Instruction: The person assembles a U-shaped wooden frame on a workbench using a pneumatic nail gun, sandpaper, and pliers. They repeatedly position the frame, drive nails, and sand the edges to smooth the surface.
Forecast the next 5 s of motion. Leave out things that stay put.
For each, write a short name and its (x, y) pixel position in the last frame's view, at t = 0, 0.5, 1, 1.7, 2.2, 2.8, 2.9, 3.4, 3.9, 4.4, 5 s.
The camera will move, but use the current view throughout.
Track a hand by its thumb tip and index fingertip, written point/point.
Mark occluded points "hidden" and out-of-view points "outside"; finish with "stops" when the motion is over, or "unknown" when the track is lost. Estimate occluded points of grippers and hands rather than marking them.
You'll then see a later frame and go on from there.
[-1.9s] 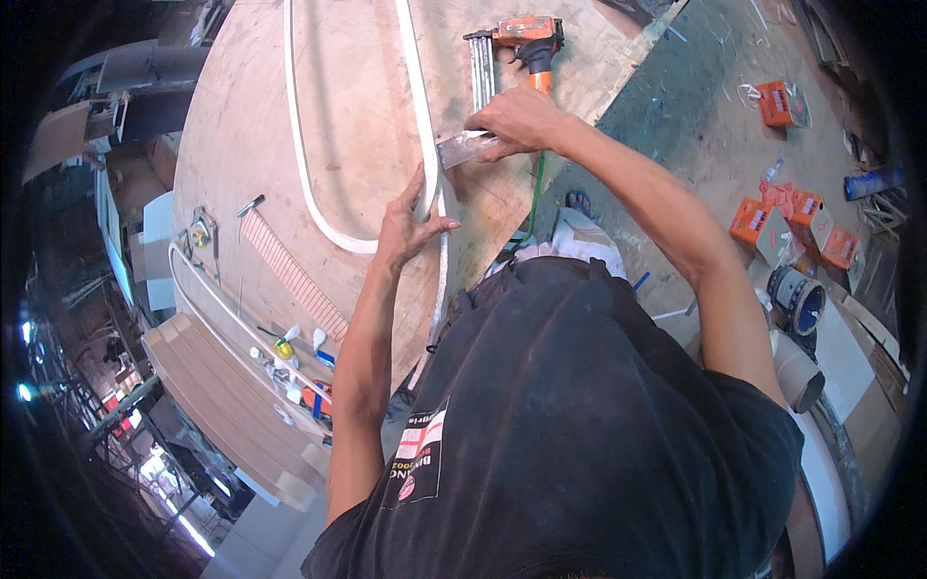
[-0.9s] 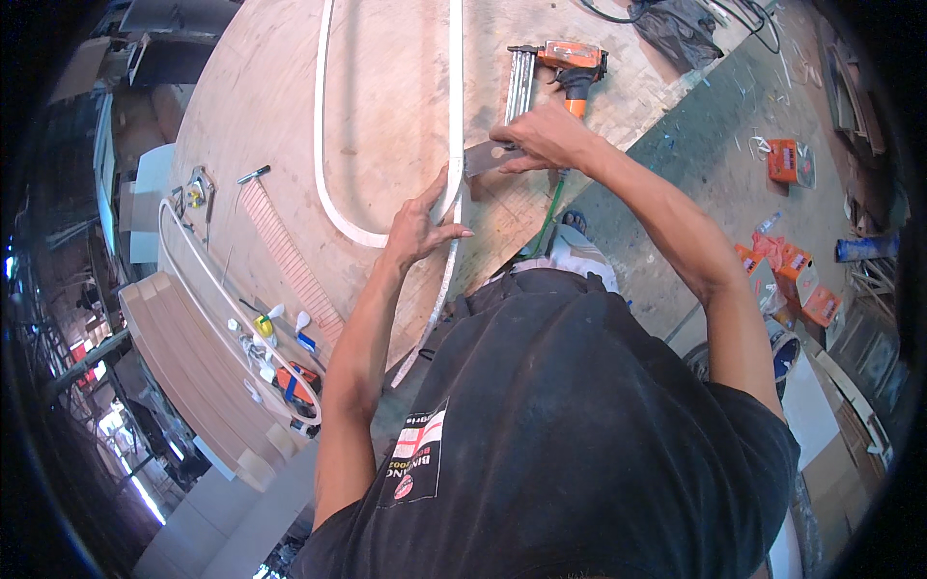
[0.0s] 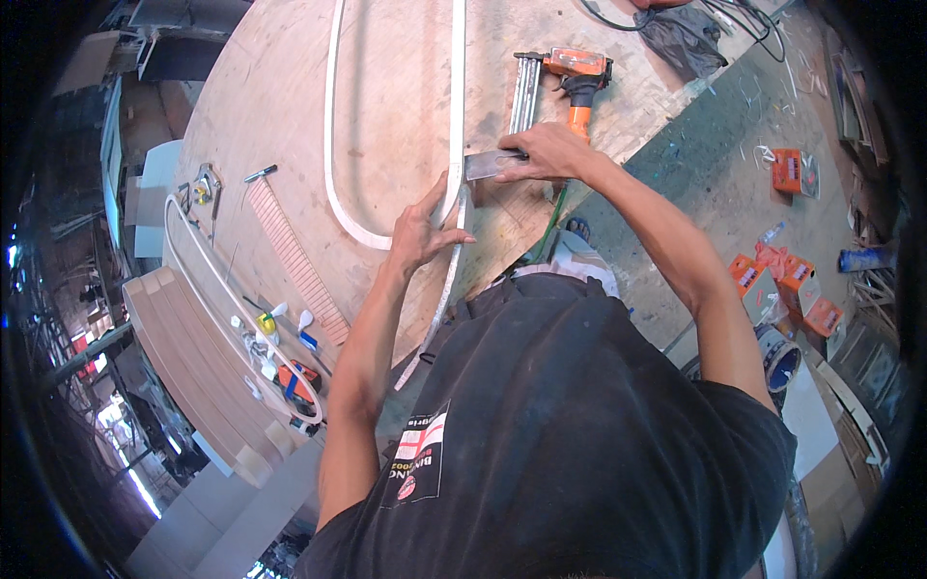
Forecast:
pale oval wooden frame: (458, 98) (450, 90) (465, 54) (466, 48) (439, 20) (428, 19) (433, 9) (348, 90) (413, 49) (408, 30) (397, 35)
plain-faced plywood strip: (445, 297) (451, 277) (467, 253) (468, 253) (445, 256) (444, 246) (441, 241) (439, 253) (434, 279) stops
slotted metal try square: (492, 164) (504, 127) (515, 126) (527, 135) stops
left hand: (474, 244)/(450, 169) (472, 243)/(441, 170) (479, 243)/(451, 173) (477, 240)/(452, 173) (435, 194)/(408, 150) (412, 198)/(388, 161) (415, 199)/(395, 161) (293, 228)/(302, 207) (322, 236)/(336, 221) (338, 220)/(329, 228) (420, 332)/(429, 338)
right hand: (503, 177)/(512, 149) (515, 145)/(521, 119) (525, 151)/(533, 124) (476, 183)/(477, 160) (463, 166)/(469, 148) (458, 165)/(468, 143) (461, 165)/(473, 141) (467, 166)/(479, 143) (474, 188)/(479, 178) (529, 195)/(528, 195) (518, 219)/(512, 216)

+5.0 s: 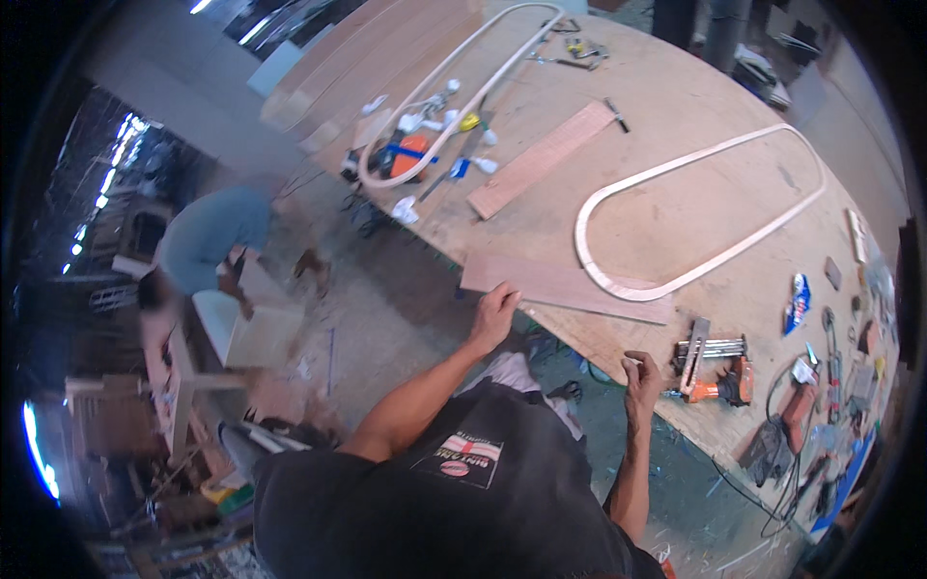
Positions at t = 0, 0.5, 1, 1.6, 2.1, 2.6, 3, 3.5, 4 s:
yellow-handled pliers: (579, 48) (579, 48) (579, 48) (579, 48) (580, 54) (547, 203) (505, 295) (592, 346) (618, 342)
left hand: (518, 292)/(510, 299) (517, 278)/(508, 286) (476, 224)/(466, 232) (464, 239)/(460, 240) (468, 242)/(464, 243) (477, 220)/(470, 226) (513, 301)/(524, 296) (597, 332)/(597, 329) (629, 329)/(625, 323)
right hand: (630, 360)/(629, 354) (553, 321)/(554, 312) (571, 211)/(584, 210) (580, 60)/(594, 62) (591, 51)/(602, 56) (576, 188)/(562, 201) (492, 307)/(508, 314) (594, 363)/(577, 349) (600, 352)/(594, 349)

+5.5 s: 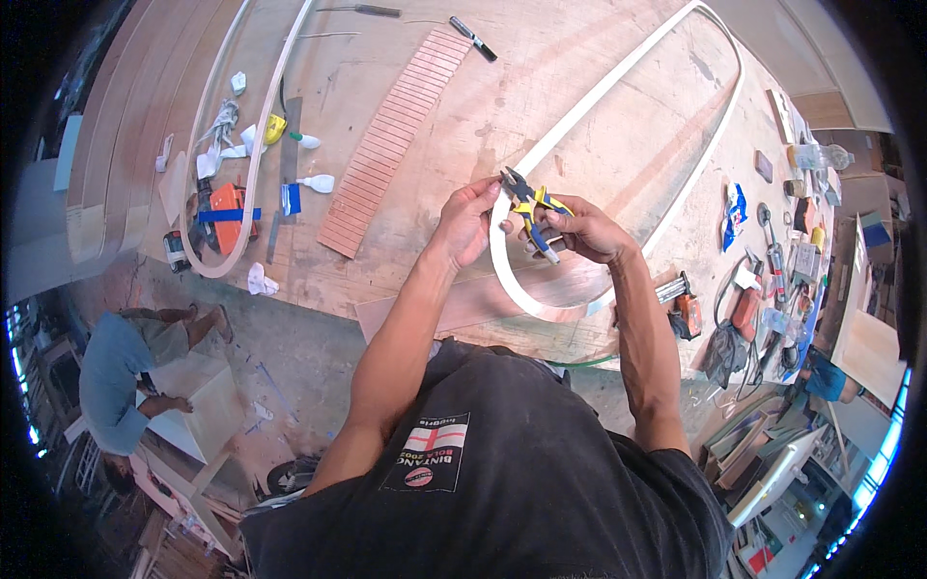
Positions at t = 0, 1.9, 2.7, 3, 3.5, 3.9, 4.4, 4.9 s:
pale oval wooden frame: (692, 181) (703, 183) (700, 184) (700, 183) (702, 180) (699, 177) (697, 144) (651, 183)
yellow-handled pliers: (530, 206) (547, 196) (563, 189) (570, 188) (547, 189) (540, 187) (661, 193) (699, 245)
left hand: (495, 182)/(514, 181) (506, 184)/(527, 182) (509, 181)/(528, 179) (508, 180)/(527, 178) (508, 180)/(528, 178) (504, 182)/(524, 181) (509, 169)/(507, 182) (487, 122)/(483, 146)
right hand: (545, 215)/(526, 211) (557, 210)/(548, 211) (582, 210)/(576, 198) (582, 210)/(566, 203) (554, 208)/(549, 205) (544, 218)/(551, 208) (642, 213)/(646, 205) (687, 246)/(703, 249)

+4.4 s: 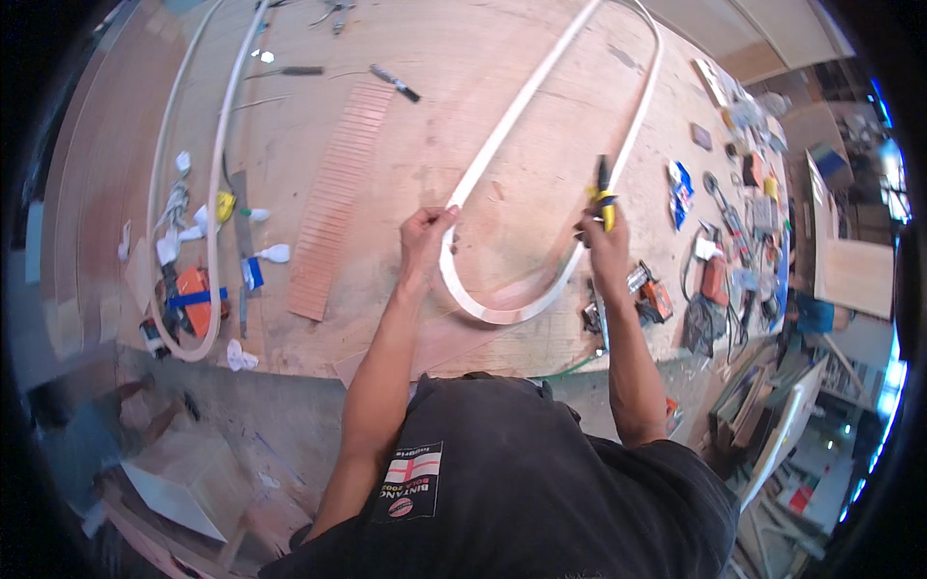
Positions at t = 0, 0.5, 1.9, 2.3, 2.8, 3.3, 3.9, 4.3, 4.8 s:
pale oval wooden frame: (632, 138) (606, 190) (608, 211) (612, 230) (606, 249) (597, 244) (593, 249) (588, 249) (584, 246)
plain-faced plywood strip: (456, 330) (456, 330) (464, 317) (479, 336) (471, 339) (464, 341) (456, 345) (456, 342) (460, 336)
yellow-handled pliers: (603, 195) (656, 234) (658, 251) stops
left hand: (452, 206)/(453, 218) (423, 165)/(423, 189) (522, 275)/(518, 241) (528, 299)/(526, 276) (525, 309)/(529, 290) (522, 308)/(525, 287) (528, 303)/(533, 283) (538, 300)/(534, 281) (536, 297)/(527, 277)
right hand: (588, 219)/(591, 210) (643, 237)/(659, 236) (546, 284)/(542, 259) (556, 302)/(556, 285) (546, 297)/(548, 280) (537, 293)/(540, 272) (532, 298)/(537, 272) stops

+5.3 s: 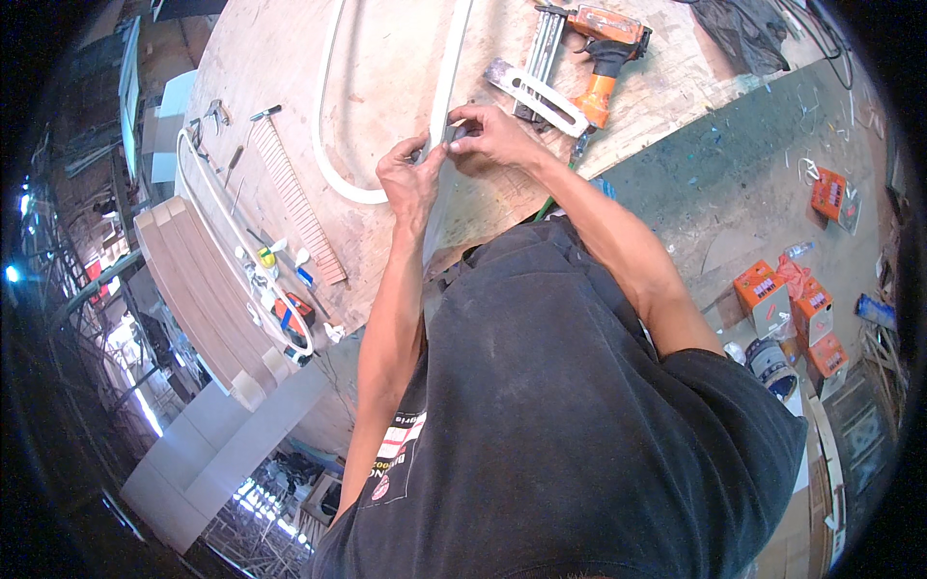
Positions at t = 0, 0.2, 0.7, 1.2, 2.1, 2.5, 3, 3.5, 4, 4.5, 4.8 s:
pale oval wooden frame: (450, 61) (450, 63) (451, 62) (450, 64) (450, 63) (451, 61) (456, 56) (460, 21) (453, 13) (449, 20) (448, 20)
plain-faced plywood strip: (436, 224) (435, 226) (436, 226) (437, 226) (438, 225) (437, 232) (437, 238) (416, 268) (435, 252) (439, 249) (441, 247)
orange pneumatic nail gun: (592, 49) (592, 49) (592, 49) (592, 49) (592, 49) (592, 49) (592, 49) (619, 58) (673, 48) (565, 22) (458, 102)
left hand: (443, 145)/(426, 135) (444, 145)/(427, 136) (445, 148)/(431, 138) (446, 148)/(431, 138) (445, 149)/(435, 140) (448, 147)/(434, 138) (449, 149)/(436, 140) (457, 142)/(448, 129) (465, 137)/(459, 124) stops
right hand: (450, 146)/(445, 129) (446, 136)/(444, 129) (452, 135)/(448, 128) (455, 136)/(449, 129) (452, 135)/(451, 132) (453, 133)/(449, 130) (591, 65)/(606, 65) (625, 73)/(632, 66) (673, 62)/(678, 45) (553, 16)/outside (475, 102)/(484, 75)

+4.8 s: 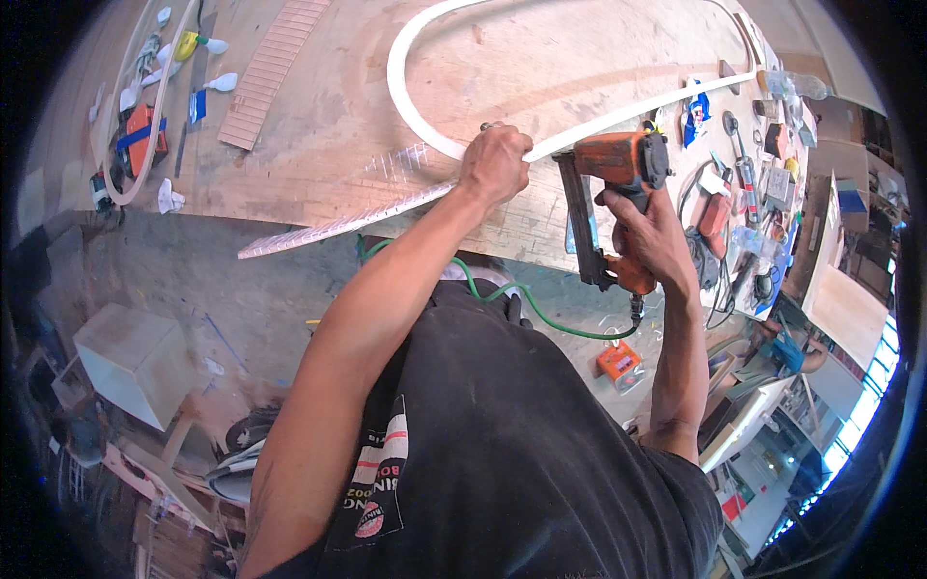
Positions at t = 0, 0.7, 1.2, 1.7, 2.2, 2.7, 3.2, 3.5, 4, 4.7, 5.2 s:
pale oval wooden frame: (623, 114) (633, 109) (627, 111) (625, 111) (622, 112) (625, 108) (614, 109) (599, 110) (593, 113) (618, 110) (628, 109)
plain-faced plywood strip: (388, 211) (389, 212) (391, 211) (390, 211) (389, 211) (390, 208) (377, 206) (379, 206) (354, 220) (371, 209) (381, 209)
orange pneumatic nail gun: (614, 188) (602, 181) (602, 181) (608, 184) (599, 182) (604, 185) (636, 240) (633, 259) (629, 260) (598, 201) (589, 185)
left hand: (518, 162)/(527, 150) (517, 158)/(524, 158) (520, 163)/(527, 155) (517, 158)/(525, 155) (514, 158)/(524, 158) (517, 157)/(524, 155) (515, 157)/(513, 144) (516, 151)/(507, 142) (501, 156)/(508, 136) (508, 161)/(520, 144) (515, 161)/(531, 146)
right hand: (612, 195)/(616, 179) (593, 189)/(605, 163) (593, 187)/(604, 167) (599, 191)/(608, 169) (588, 189)/(600, 167) (597, 189)/(605, 170) (630, 243)/(636, 224) (631, 261)/(634, 245) (627, 260)/(629, 249) (592, 209)/(602, 185) (579, 192)/(587, 172)

